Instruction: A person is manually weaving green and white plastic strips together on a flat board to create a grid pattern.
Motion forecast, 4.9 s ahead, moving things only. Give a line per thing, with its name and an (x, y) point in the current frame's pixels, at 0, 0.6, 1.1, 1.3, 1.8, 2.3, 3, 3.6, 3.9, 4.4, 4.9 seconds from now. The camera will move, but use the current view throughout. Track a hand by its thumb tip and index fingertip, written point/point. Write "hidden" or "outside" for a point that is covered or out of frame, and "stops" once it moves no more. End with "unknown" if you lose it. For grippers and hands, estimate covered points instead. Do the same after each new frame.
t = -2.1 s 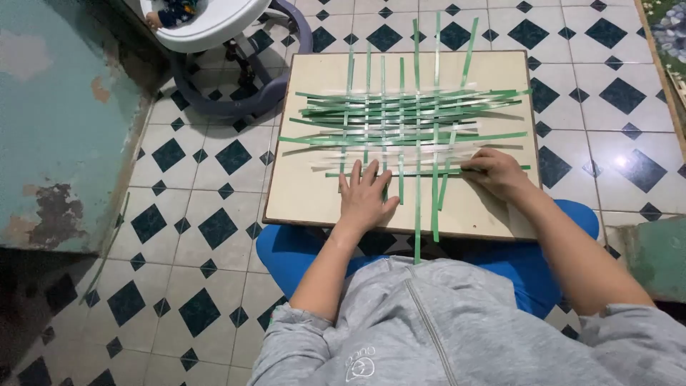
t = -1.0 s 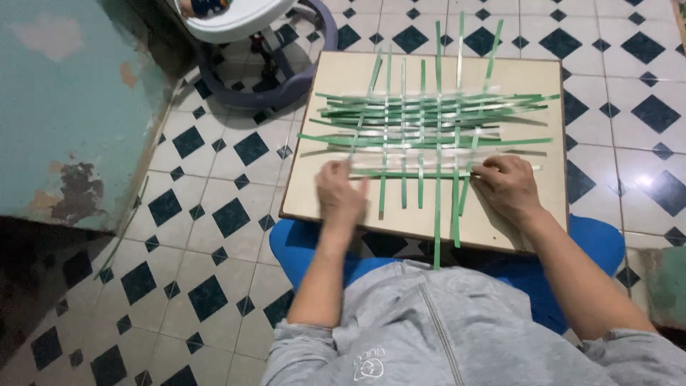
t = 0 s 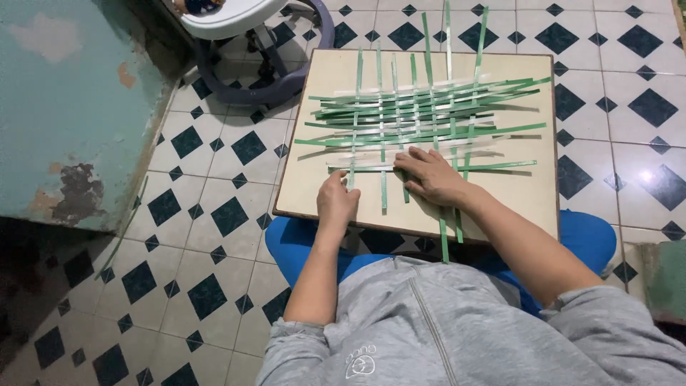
left hand: (353, 193)/(345, 176) (363, 199)/(362, 188) (375, 197)/(358, 183) (365, 184)/(368, 134) (371, 191)/(377, 134) (372, 186)/(378, 133) (371, 187)/(378, 133) (398, 195)/(398, 135) (401, 193)/(400, 134) (405, 185)/(403, 131) (440, 185)/(427, 135)
right hand: (405, 184)/(391, 165) (404, 182)/(391, 171) (404, 182)/(390, 171) (405, 182)/(390, 172) (408, 167)/(388, 168) (405, 167)/(395, 163) (421, 160)/(410, 152) (418, 191)/(419, 187) (415, 191)/(412, 181) (466, 167)/(463, 157) (474, 175)/(478, 167)

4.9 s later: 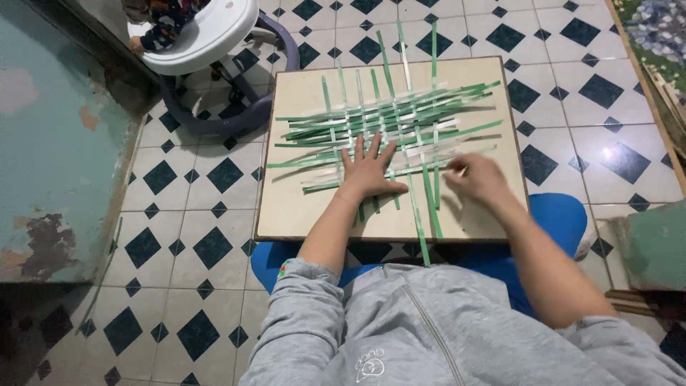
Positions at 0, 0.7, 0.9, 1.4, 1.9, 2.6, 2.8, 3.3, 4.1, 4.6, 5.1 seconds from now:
left hand: (413, 190)/(394, 144) (428, 190)/(413, 145) (427, 190)/(413, 146) (428, 188)/(414, 145) (430, 189)/(415, 144) (426, 189)/(413, 145) (426, 188)/(413, 145) (427, 190)/(413, 146) (389, 180)/(374, 128) (388, 183)/(379, 131) (400, 173)/(383, 123)
right hand: (443, 176)/(446, 168) (431, 183)/(441, 178) (433, 181)/(441, 176) (433, 182)/(442, 170) (429, 140)/(431, 133) (426, 136)/(429, 127) (427, 137)/(427, 131) (424, 132)/(429, 120) (421, 154)/(416, 140) (412, 153)/(408, 142) (405, 119)/(403, 114)

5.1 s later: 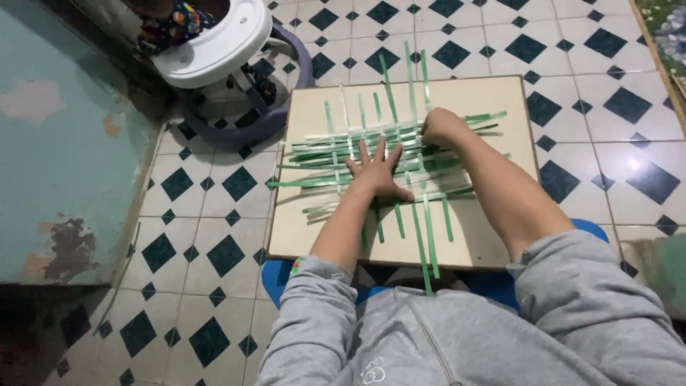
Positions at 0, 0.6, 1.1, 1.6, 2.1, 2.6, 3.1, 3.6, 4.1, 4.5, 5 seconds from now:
right hand: (422, 141)/(421, 136) (427, 145)/(416, 136) (445, 144)/(444, 144) (448, 156)/(439, 140) (443, 159)/(434, 137) (429, 151)/(433, 138) (441, 139)/(438, 137) (439, 141)/(436, 140) (461, 129)/(453, 135) (454, 132)/(440, 145) (441, 210)/(451, 200)

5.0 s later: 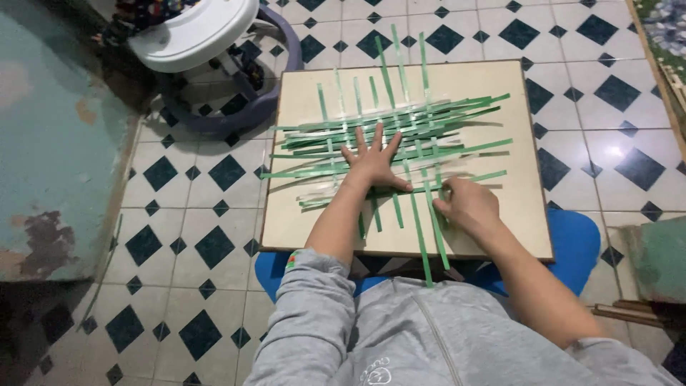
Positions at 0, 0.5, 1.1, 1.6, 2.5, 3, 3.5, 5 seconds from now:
left hand: (413, 191)/(400, 135) (414, 193)/(401, 135) (433, 199)/(422, 144) (438, 199)/(442, 139) (439, 197)/(440, 153) (410, 183)/(408, 132) (304, 218)/(289, 205) (415, 203)/(414, 186)
right hand: (434, 201)/(445, 190) (439, 195)/(448, 183) (445, 206)/(451, 208) (444, 203)/(449, 197) (448, 203)/(448, 190) (466, 221)/(471, 203) (455, 234)/(458, 218) (484, 193)/(478, 180)

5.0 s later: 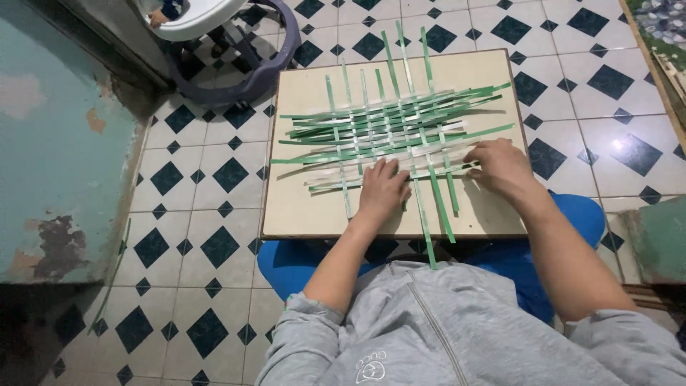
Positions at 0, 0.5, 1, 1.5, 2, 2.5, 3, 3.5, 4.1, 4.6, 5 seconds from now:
left hand: (409, 189)/(407, 173) (385, 201)/(395, 157) (369, 184)/(381, 153) (371, 186)/(383, 152) (348, 211)/(330, 192) (327, 209)/(307, 196) (313, 206)/(292, 196) (290, 180)/(272, 180) stops
right hand: (473, 174)/(467, 162) (453, 172)/(431, 140) (455, 170)/(436, 146) (455, 165)/(441, 139) (490, 210)/(496, 191) (495, 200)/(518, 178) (513, 187)/(532, 167) (514, 172)/(535, 164) (519, 165)/(535, 160) (522, 163)/(539, 154) (520, 160)/(538, 147)

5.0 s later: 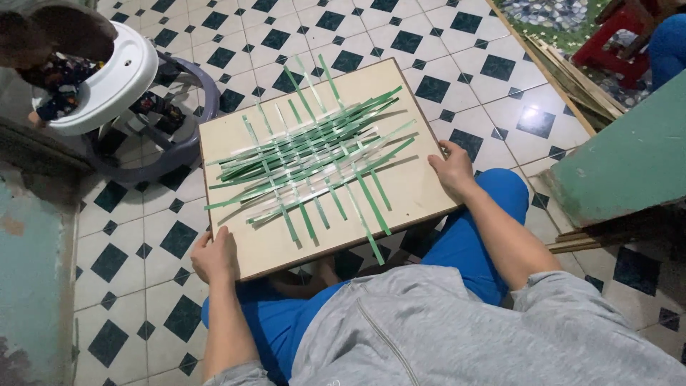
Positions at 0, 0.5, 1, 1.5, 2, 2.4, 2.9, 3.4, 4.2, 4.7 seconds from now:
left hand: (224, 231)/(210, 234) (220, 233)/(209, 236) (227, 231)/(209, 234) (226, 231)/(208, 233) (226, 228)/(208, 232) (217, 235)/(210, 230) (238, 239)/(220, 232) (255, 225)/(243, 216) (259, 217)/(253, 208) (255, 218)/(254, 209)
right hand: (430, 157)/(442, 143) (433, 161)/(445, 147) (434, 164)/(443, 151) (433, 164)/(442, 150) (433, 163)/(443, 149) (438, 163)/(446, 148) (438, 163)/(444, 148) (407, 150)/(419, 144) (411, 158)/(413, 149) (417, 156)/(417, 143)

